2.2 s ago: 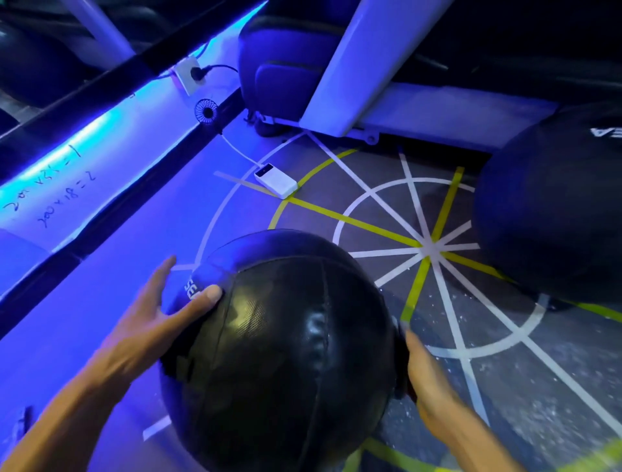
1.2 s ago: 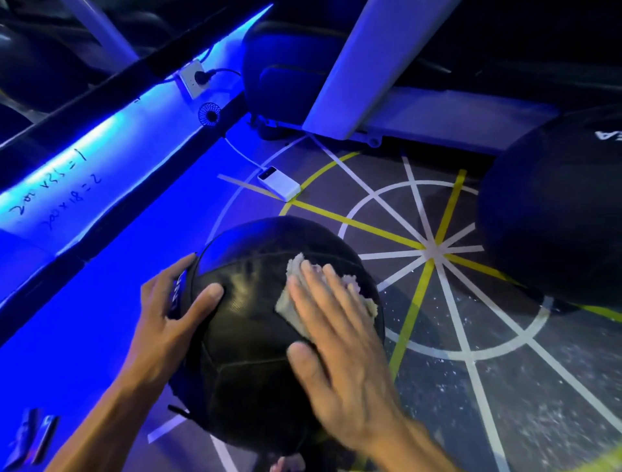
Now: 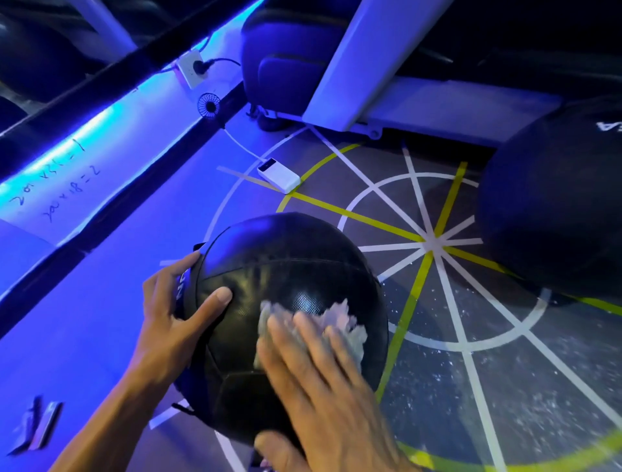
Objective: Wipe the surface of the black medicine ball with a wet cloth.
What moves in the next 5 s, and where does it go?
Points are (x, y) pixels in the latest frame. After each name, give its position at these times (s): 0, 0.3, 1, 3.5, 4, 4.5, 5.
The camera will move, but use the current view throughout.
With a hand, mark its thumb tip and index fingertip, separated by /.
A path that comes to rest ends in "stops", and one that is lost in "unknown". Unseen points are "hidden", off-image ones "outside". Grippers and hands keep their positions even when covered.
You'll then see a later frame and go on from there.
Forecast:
black medicine ball: (282, 329) (286, 331) (285, 332) (267, 302) (270, 300) (281, 315) (281, 321)
small gray cloth: (313, 336) (306, 230) (276, 255) (390, 303) (360, 253) (364, 243) (319, 240)
left hand: (223, 302)/(206, 256) (234, 305)/(215, 258) (241, 307)/(223, 260) (161, 255)/(176, 242) (211, 276)/(189, 245) (227, 309)/(193, 268) (245, 333)/(203, 276)
right hand: (261, 415)/(267, 332) (300, 239)/(308, 207) (273, 284)/(266, 241) (395, 294)/(386, 277) (367, 276)/(359, 243) (372, 250)/(365, 219) (310, 261)/(284, 239)

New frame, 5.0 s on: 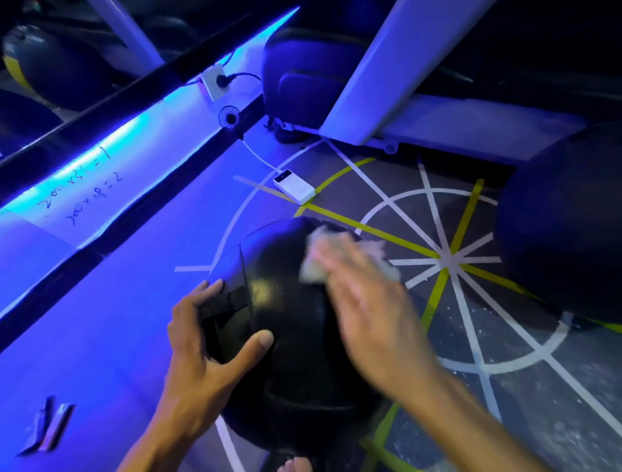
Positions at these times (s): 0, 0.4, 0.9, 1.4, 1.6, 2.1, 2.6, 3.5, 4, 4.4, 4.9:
black medicine ball: (301, 336) (307, 339) (306, 343) (301, 341) (300, 331) (305, 336) (301, 341) (322, 346) (323, 352) stops
small gray cloth: (342, 256) (339, 253) (423, 331) (426, 345) (407, 339) (341, 290) (392, 304) (387, 256) (385, 249) (413, 285) (414, 292)
left hand: (267, 347)/(225, 287) (266, 349)/(228, 288) (232, 327)/(227, 296) (189, 311)/(208, 274) (215, 309)/(210, 257) (263, 318)/(231, 272) (245, 343)/(218, 276) (274, 362)/(240, 281) (276, 361)/(237, 282) (273, 362)/(238, 285) (276, 356)/(243, 279)
right hand: (332, 277)/(307, 253) (330, 268)/(307, 241) (427, 320)/(407, 310) (426, 330)/(411, 319) (413, 332)/(406, 313) (331, 315)/(316, 276) (394, 332)/(393, 293) (401, 266)/(388, 240) (398, 252)/(381, 234) (423, 301)/(416, 271) (425, 310)/(418, 289)

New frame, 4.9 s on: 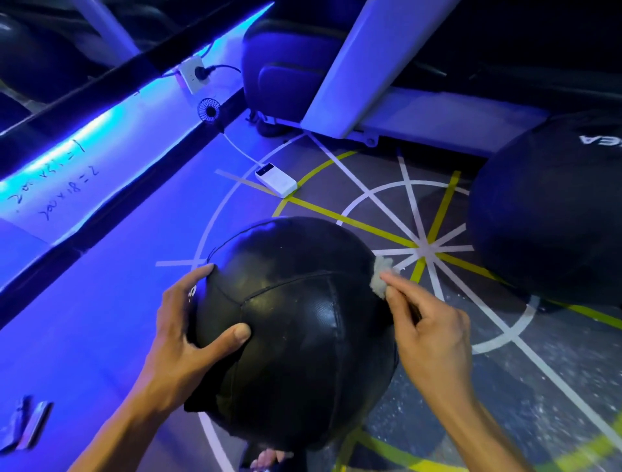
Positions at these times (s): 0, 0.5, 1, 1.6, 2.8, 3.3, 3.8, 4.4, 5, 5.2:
black medicine ball: (294, 334) (298, 334) (304, 334) (302, 336) (300, 325) (285, 352) (266, 314) (280, 318) (276, 330) (267, 338)
small gray cloth: (382, 276) (386, 284) (389, 285) (283, 271) (317, 285) (408, 342) (384, 320) (370, 259) (356, 270) (351, 259)
left hand: (245, 338)/(215, 268) (247, 340)/(217, 268) (261, 338)/(228, 267) (267, 344)/(234, 271) (231, 281)/(236, 249) unknown
right hand: (392, 293)/(385, 273) (402, 300)/(388, 291) (402, 297)/(390, 283) (279, 285)/(257, 287) (308, 298)/(291, 295) (415, 321)/(403, 312) (385, 314)/(382, 299) (380, 275)/(370, 254) (338, 283)/(330, 253) (361, 275)/(345, 254)

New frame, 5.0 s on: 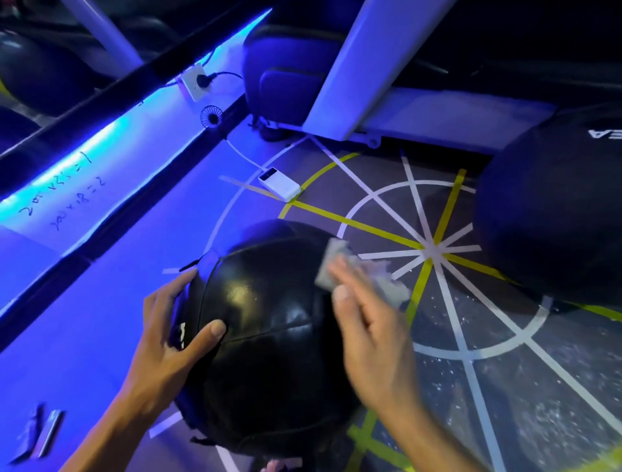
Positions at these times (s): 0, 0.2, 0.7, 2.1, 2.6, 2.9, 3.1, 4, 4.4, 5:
black medicine ball: (279, 338) (270, 346) (277, 345) (271, 323) (276, 324) (283, 340) (283, 341) (273, 349) (252, 352) (201, 366)
small gray cloth: (358, 275) (354, 264) (353, 255) (375, 317) (351, 255) (362, 249) (311, 258) (287, 254) (331, 289) (316, 310)
left hand: (222, 334)/(199, 277) (201, 353)/(182, 290) (221, 355)/(196, 292) (213, 298)/(203, 255) (232, 298)/(214, 255) (236, 337)/(214, 277) (241, 337)/(218, 277) (215, 359)/(197, 292) (181, 302)/(180, 241) (167, 291)/(175, 260)
right hand: (340, 289)/(331, 259) (364, 280)/(347, 258) (368, 253)/(344, 241) (347, 364)/(351, 286) (332, 288)/(332, 245) (366, 262)/(354, 236) (298, 299)/(284, 256) (282, 281)/(271, 243) (310, 346)/(325, 289) (296, 341)/(309, 297)

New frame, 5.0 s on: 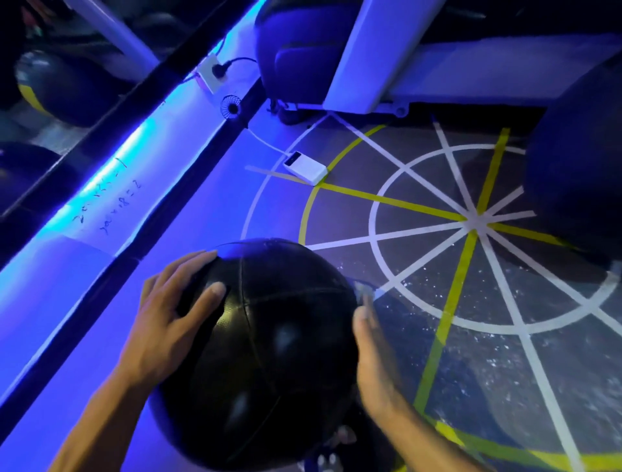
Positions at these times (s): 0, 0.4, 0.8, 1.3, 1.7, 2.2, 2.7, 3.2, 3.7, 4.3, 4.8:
black medicine ball: (258, 355) (265, 360) (275, 365) (277, 362) (280, 359) (277, 342) (282, 335) (282, 327) (281, 323) (240, 313) (247, 309)
small gray cloth: (363, 295) (352, 272) (364, 284) (291, 239) (273, 251) (300, 275) (290, 271) (291, 297) (293, 314) (368, 329) (272, 254)
left hand: (216, 286)/(219, 255) (233, 294)/(225, 252) (246, 316)/(229, 263) (269, 312)/(249, 249) (273, 311)/(241, 241) (269, 261)/(245, 203) (259, 230)/(252, 196) (214, 198)/(237, 180) (250, 200)/(246, 183) (227, 243)/(224, 226) (226, 235)/(235, 217)
right hand: (349, 327)/(354, 282) (361, 275)/(343, 257) (372, 285)/(349, 268) (301, 230)/(275, 243) (285, 246)/(259, 255) (288, 341)/(281, 280) (283, 328)/(277, 275) (317, 318)/(287, 310) (317, 328)/(292, 316) (360, 326)/(360, 318) (240, 293)/(242, 250)

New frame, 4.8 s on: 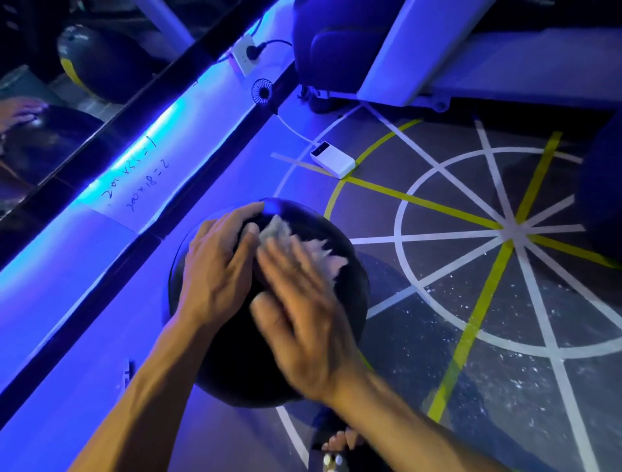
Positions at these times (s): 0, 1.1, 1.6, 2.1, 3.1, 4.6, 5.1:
black medicine ball: (267, 303) (267, 341) (311, 255) (352, 260) (365, 281) (381, 299) (419, 240)
small gray cloth: (299, 250) (385, 355) (447, 309) (472, 266) (443, 180) (492, 224) (588, 220)
right hand: (263, 288)/(268, 242) (381, 317)/(357, 340) (444, 262)/(424, 263) (466, 278)/(473, 251) (457, 200)/(452, 167) (503, 238)/(475, 239) (581, 246)/(545, 221)

